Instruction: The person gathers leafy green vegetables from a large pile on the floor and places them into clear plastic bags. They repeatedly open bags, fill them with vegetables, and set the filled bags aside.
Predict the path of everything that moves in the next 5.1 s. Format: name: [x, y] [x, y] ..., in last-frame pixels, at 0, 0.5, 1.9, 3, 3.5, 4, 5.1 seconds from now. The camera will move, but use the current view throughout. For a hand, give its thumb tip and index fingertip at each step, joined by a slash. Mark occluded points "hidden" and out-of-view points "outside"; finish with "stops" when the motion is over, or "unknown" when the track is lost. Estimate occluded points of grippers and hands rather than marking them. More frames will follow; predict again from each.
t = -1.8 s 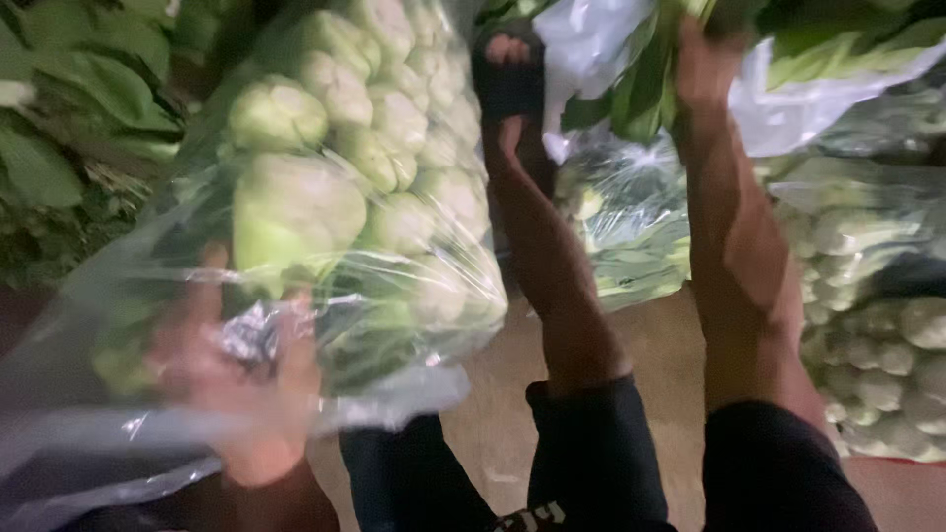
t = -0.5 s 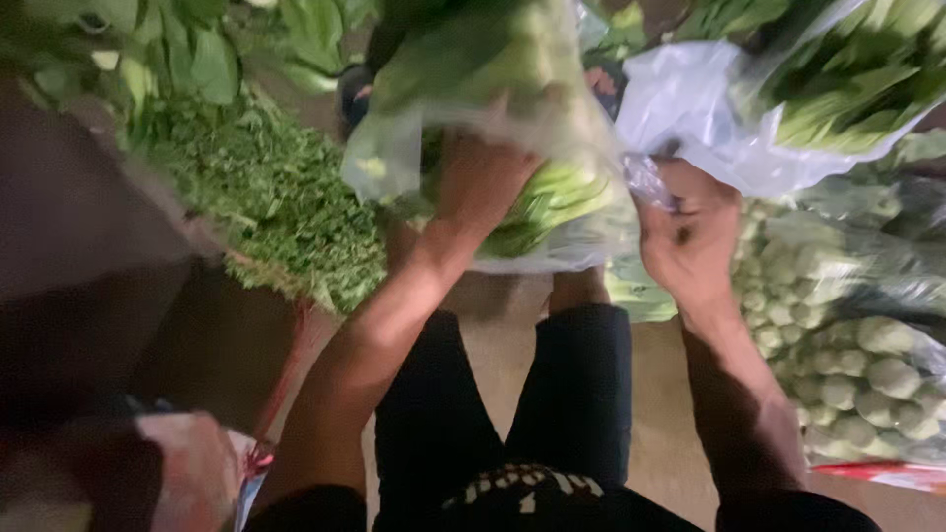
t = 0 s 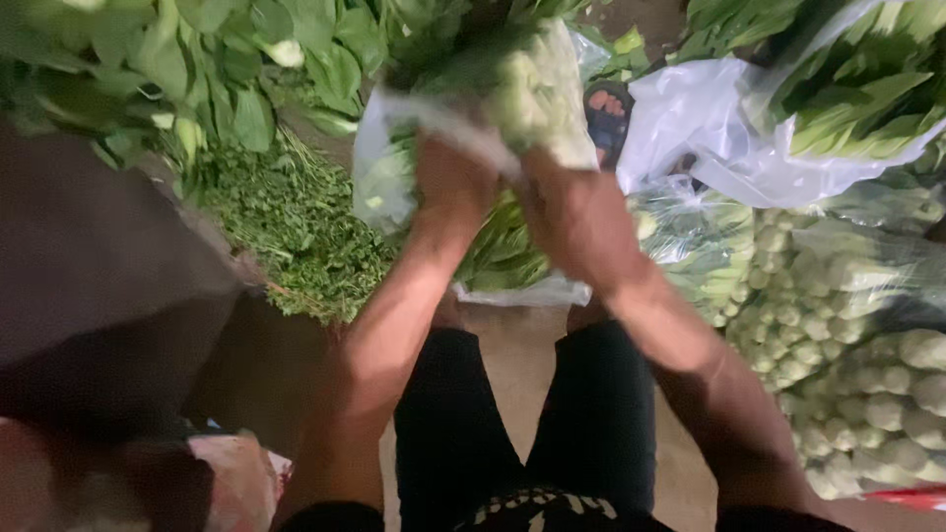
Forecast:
clear plastic bag filled with bok choy: [488, 163] [527, 162] [474, 184] [429, 196] [372, 182] [351, 180] [351, 180]
bunch of bok choy: hidden hidden hidden hidden outside [276, 197] [102, 185]
left hand: [508, 125]/[495, 128] [474, 158]/[460, 108] [403, 243]/[367, 248] [330, 342]/[333, 346] [339, 142]/[257, 69] [274, 196]/[251, 133] [127, 194]/[92, 155]
right hand: [520, 183]/[522, 169] [492, 255]/[490, 221] [539, 312]/[531, 285] [449, 122]/[468, 111] outside outside outside

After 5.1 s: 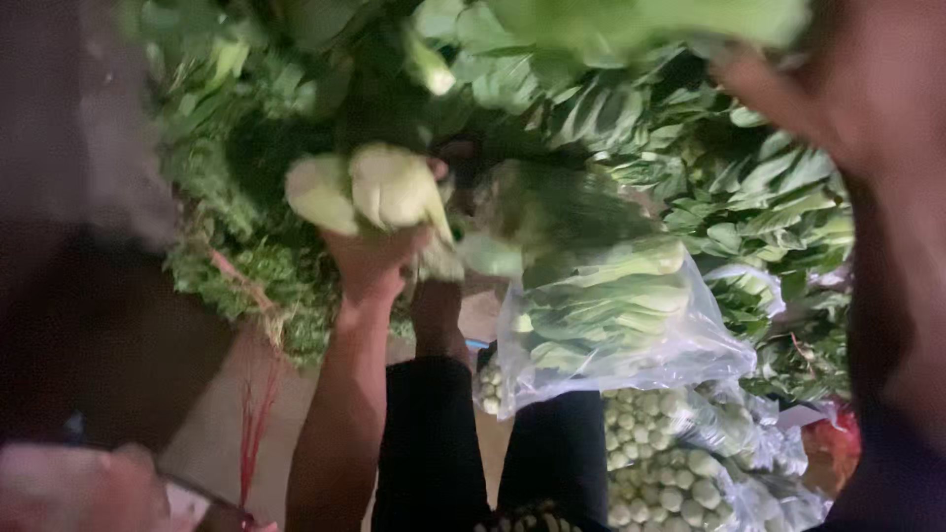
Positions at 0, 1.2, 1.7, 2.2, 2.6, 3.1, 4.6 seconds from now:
clear plastic bag filled with bok choy: [599, 281] [599, 281] [599, 281] [599, 281] [599, 281] [598, 289] [655, 256]
bunch of bok choy: [387, 199] [575, 240] [519, 274] [541, 255] [682, 381] [725, 388] [635, 268]
left hand: [430, 230]/[380, 162] [569, 262]/[538, 209] [526, 297]/[515, 242] [566, 302]/[542, 254] [671, 415]/[659, 375] [601, 425]/[581, 372] unknown
right hand: [731, 131]/[808, 26] [663, 246]/[707, 124] [703, 167]/[834, 51] unknown

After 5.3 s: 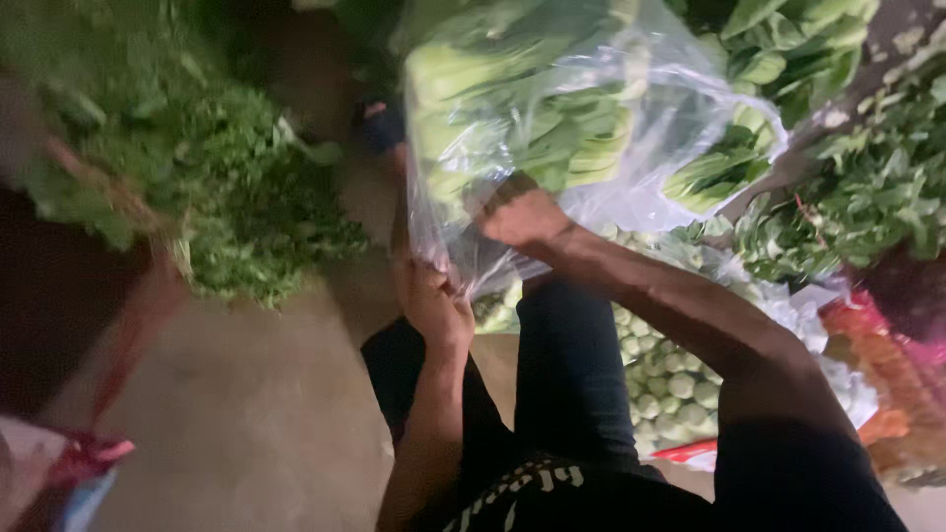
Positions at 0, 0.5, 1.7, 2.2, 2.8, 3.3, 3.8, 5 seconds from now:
clear plastic bag filled with bok choy: [540, 126] [529, 144] [820, 391] outside [890, 376] [893, 428] stops
empty clear plastic bag: hidden hidden hidden hidden hidden [611, 228] [648, 280] [710, 414]
left hand: [437, 265]/[431, 254] [411, 252]/[405, 217] [549, 332]/[512, 294] [843, 398]/[826, 354] [746, 362]/[733, 364] [630, 219]/[611, 202] [596, 243]/[588, 228] [662, 387]/[690, 340]
right hand: [486, 217]/[490, 209] [477, 224]/[463, 215] [791, 359]/[768, 334] [869, 436]/[856, 441] [779, 393]/[779, 401] [631, 230]/[628, 239] [620, 292]/[607, 299] [665, 516]/[666, 520]

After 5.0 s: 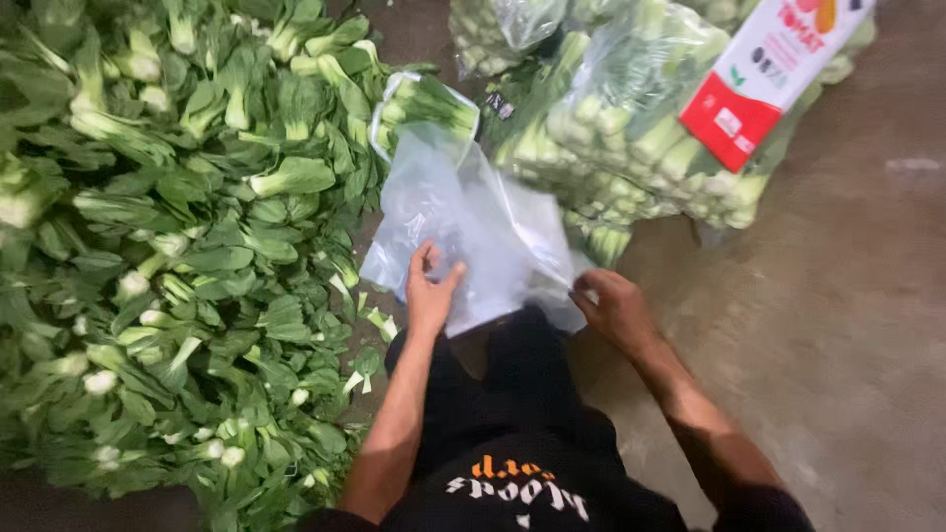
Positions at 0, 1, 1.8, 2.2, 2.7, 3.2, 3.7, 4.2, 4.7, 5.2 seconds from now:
empty clear plastic bag: [473, 236] [529, 227] outside outside outside [275, 480] [388, 391] [370, 387] [354, 381] [286, 283]
left hand: [464, 269]/[431, 240] [271, 378]/[262, 371] outside outside outside [246, 527]/[248, 519] [347, 436]/[334, 426] [276, 433]/[278, 421] [274, 455]/[252, 446] [203, 453]/[186, 436]
right hand: [578, 290]/[582, 289] [874, 23]/[894, 47] [466, 436]/[459, 405] outside [446, 381]/[427, 368] [379, 418]/[381, 408] [409, 378]/[402, 372] [419, 369]/[384, 355] [443, 349]/[446, 334] [416, 222]/[417, 190]

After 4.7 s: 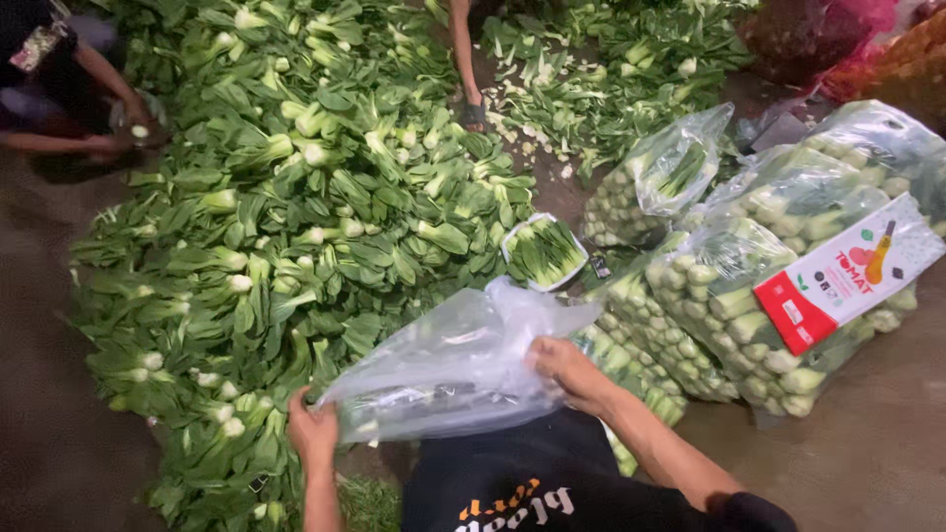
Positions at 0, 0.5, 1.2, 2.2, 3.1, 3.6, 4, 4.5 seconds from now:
empty clear plastic bag: [443, 369] [503, 237] [467, 366] [469, 367] [471, 218] [468, 363] stops
left hand: [339, 403]/[328, 388] [372, 319]/[375, 299] [347, 398]/[345, 378] [379, 356]/[382, 348] [277, 310]/[250, 287] [388, 406]/[381, 396] [366, 411]/[355, 379] [365, 379]/[381, 367]
right hand: [531, 369]/[535, 364] [589, 242]/[594, 231] [577, 338]/[567, 329] [577, 335]/[583, 314] [629, 223]/[658, 190] [559, 365]/[560, 352] [578, 362]/[581, 345] [550, 329]/[540, 327]

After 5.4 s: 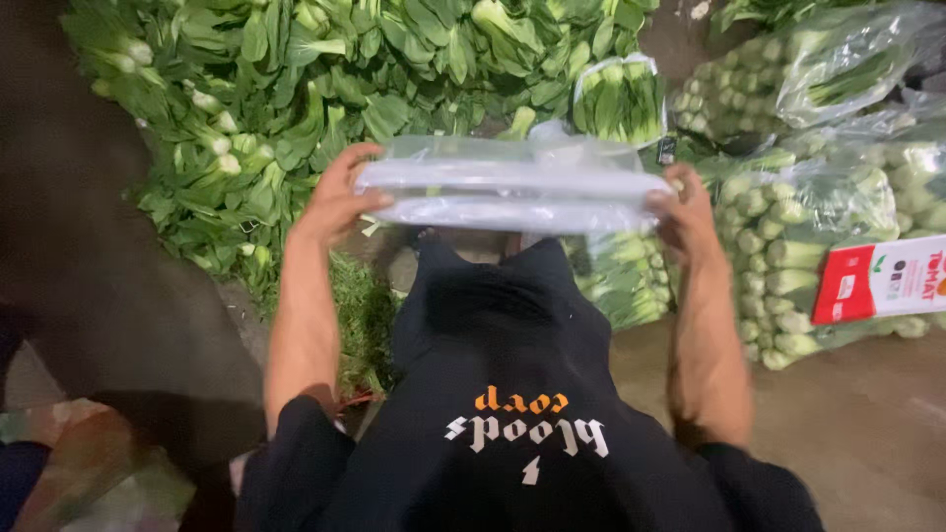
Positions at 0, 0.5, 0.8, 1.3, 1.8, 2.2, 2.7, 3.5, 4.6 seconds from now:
empty clear plastic bag: [510, 185] [534, 128] [502, 158] [507, 175] [492, 194] [487, 190] [425, 228] [424, 216] [420, 208]
left hand: [396, 192]/[392, 143] [319, 186]/[299, 186] [373, 181]/[376, 163] [362, 194]/[355, 175] [362, 205]/[358, 175] [408, 218]/[396, 195] [370, 255]/[357, 244] [414, 236]/[410, 224] [455, 179]/[445, 163]
right hand: [654, 190]/[670, 169] [723, 177]/[731, 171] [596, 194]/[602, 174] [664, 186]/[672, 179] [649, 183]/[663, 161] [504, 217]/[492, 210] [478, 211]/[482, 195] [454, 204]/[450, 198] unknown

